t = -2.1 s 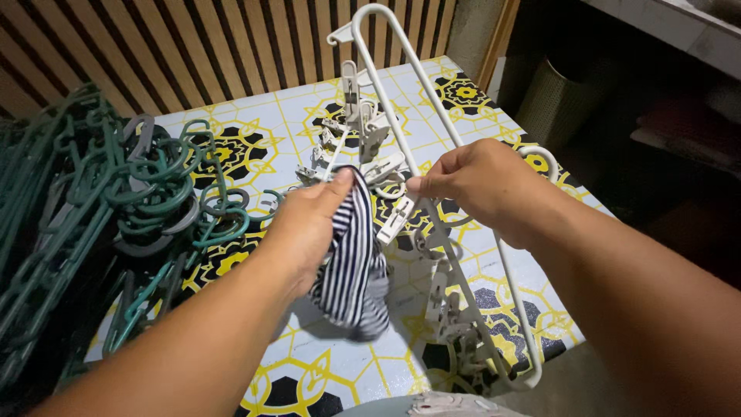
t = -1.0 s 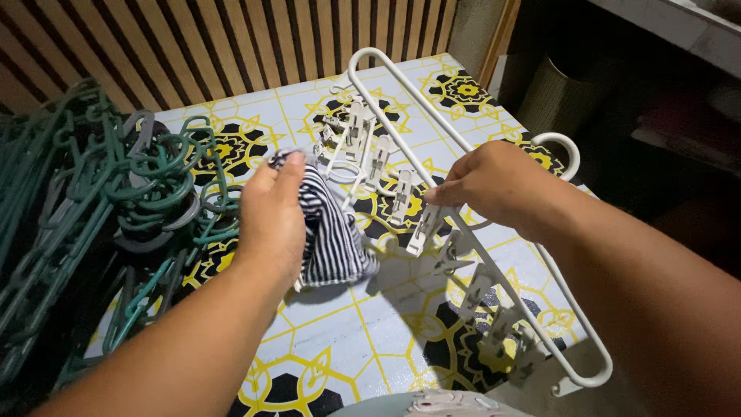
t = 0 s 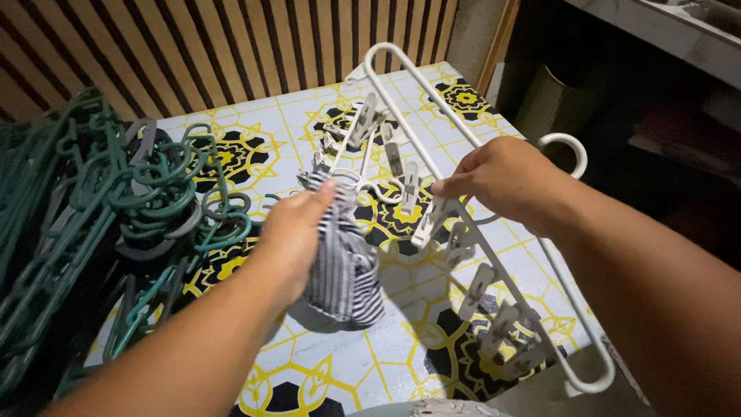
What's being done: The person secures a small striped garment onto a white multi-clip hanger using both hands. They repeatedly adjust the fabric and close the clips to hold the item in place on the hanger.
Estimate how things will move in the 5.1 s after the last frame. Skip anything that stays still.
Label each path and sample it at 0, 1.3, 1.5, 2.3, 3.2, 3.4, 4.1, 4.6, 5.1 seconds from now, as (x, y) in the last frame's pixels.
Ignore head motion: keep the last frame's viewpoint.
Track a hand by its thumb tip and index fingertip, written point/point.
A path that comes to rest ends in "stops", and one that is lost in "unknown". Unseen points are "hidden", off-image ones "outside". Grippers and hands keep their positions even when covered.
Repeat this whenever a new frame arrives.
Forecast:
navy and white striped cloth: (344, 261) (361, 288) (362, 284) (367, 298) (352, 271) (338, 238) (375, 276) (360, 255) (372, 274)
white multi-clip hanger: (469, 214) (444, 189) (458, 175) (421, 169) (436, 169) (457, 164) (430, 158) (373, 156) (397, 160)
left hand: (329, 185)/(342, 205) (403, 214)/(377, 236) (393, 213)/(394, 219) (400, 226)/(394, 227) (376, 195)/(377, 220) (327, 161)/(336, 187) (421, 223)/(411, 213) (368, 177)/(374, 175) (396, 192)/(409, 203)
right hand: (436, 192)/(455, 199) (416, 171)/(438, 180) (425, 151)/(441, 168) (390, 141)/(404, 161) (403, 148)/(425, 161) (424, 141)/(446, 155) (404, 121)/(423, 131) (423, 148)/(437, 171) (435, 140)/(424, 156)

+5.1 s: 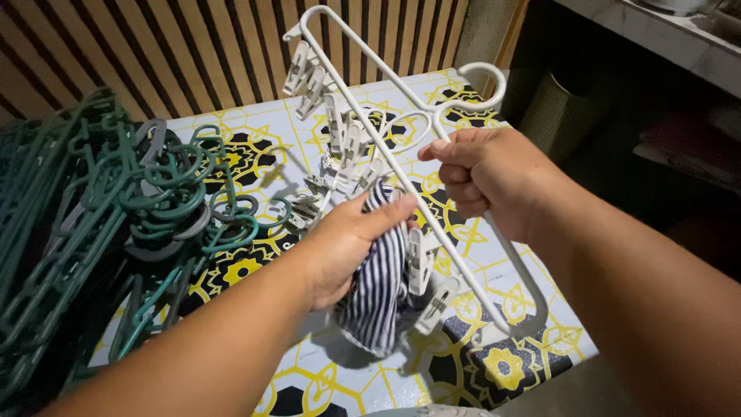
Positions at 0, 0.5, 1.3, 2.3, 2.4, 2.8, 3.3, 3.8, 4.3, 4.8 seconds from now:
navy and white striped cloth: (377, 276) (360, 294) (351, 289) (338, 261) (334, 251) (346, 256) (342, 257) (353, 264) (334, 272) (329, 245)
white multi-clip hanger: (403, 162) (441, 134) (451, 127) (455, 125) (446, 130) (402, 153) (406, 165) (394, 151) (427, 172) (426, 179)
left hand: (402, 195)/(415, 206) (367, 187)/(381, 233) (396, 199)/(398, 226) (339, 171)/(355, 200) (326, 164)/(349, 188) (379, 169)/(390, 184) (354, 169)/(357, 184) (367, 162)/(382, 181) (348, 181)/(354, 202) (327, 142)/(340, 164)
right hand: (442, 143)/(430, 159) (467, 121)/(460, 133) (478, 113)/(468, 124) (486, 104)/(473, 115) (478, 110)/(466, 121) (437, 126)/(425, 148) (440, 129)/(433, 161) (433, 124)/(425, 154) (458, 119)/(455, 164) (447, 126)/(448, 171)

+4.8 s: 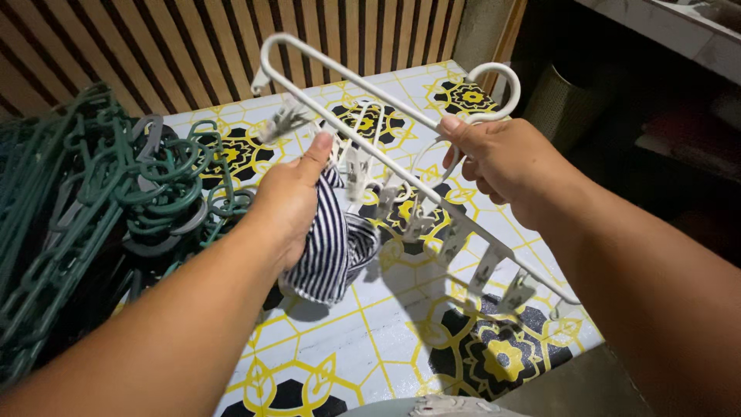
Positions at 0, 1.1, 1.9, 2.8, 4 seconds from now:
navy and white striped cloth: (329, 241) (321, 218) (244, 340) (251, 311) (279, 235)
white multi-clip hanger: (426, 174) (404, 168) (379, 163) (355, 190) (364, 188)
left hand: (327, 137)/(340, 160) (281, 123)/(303, 142) (279, 226)/(282, 255) (271, 209)/(279, 232) (304, 137)/(322, 159)
right hand: (447, 120)/(449, 166) (449, 172)/(460, 191) (409, 149)/(398, 163) (362, 213)/(373, 219) (397, 172)/(396, 166)

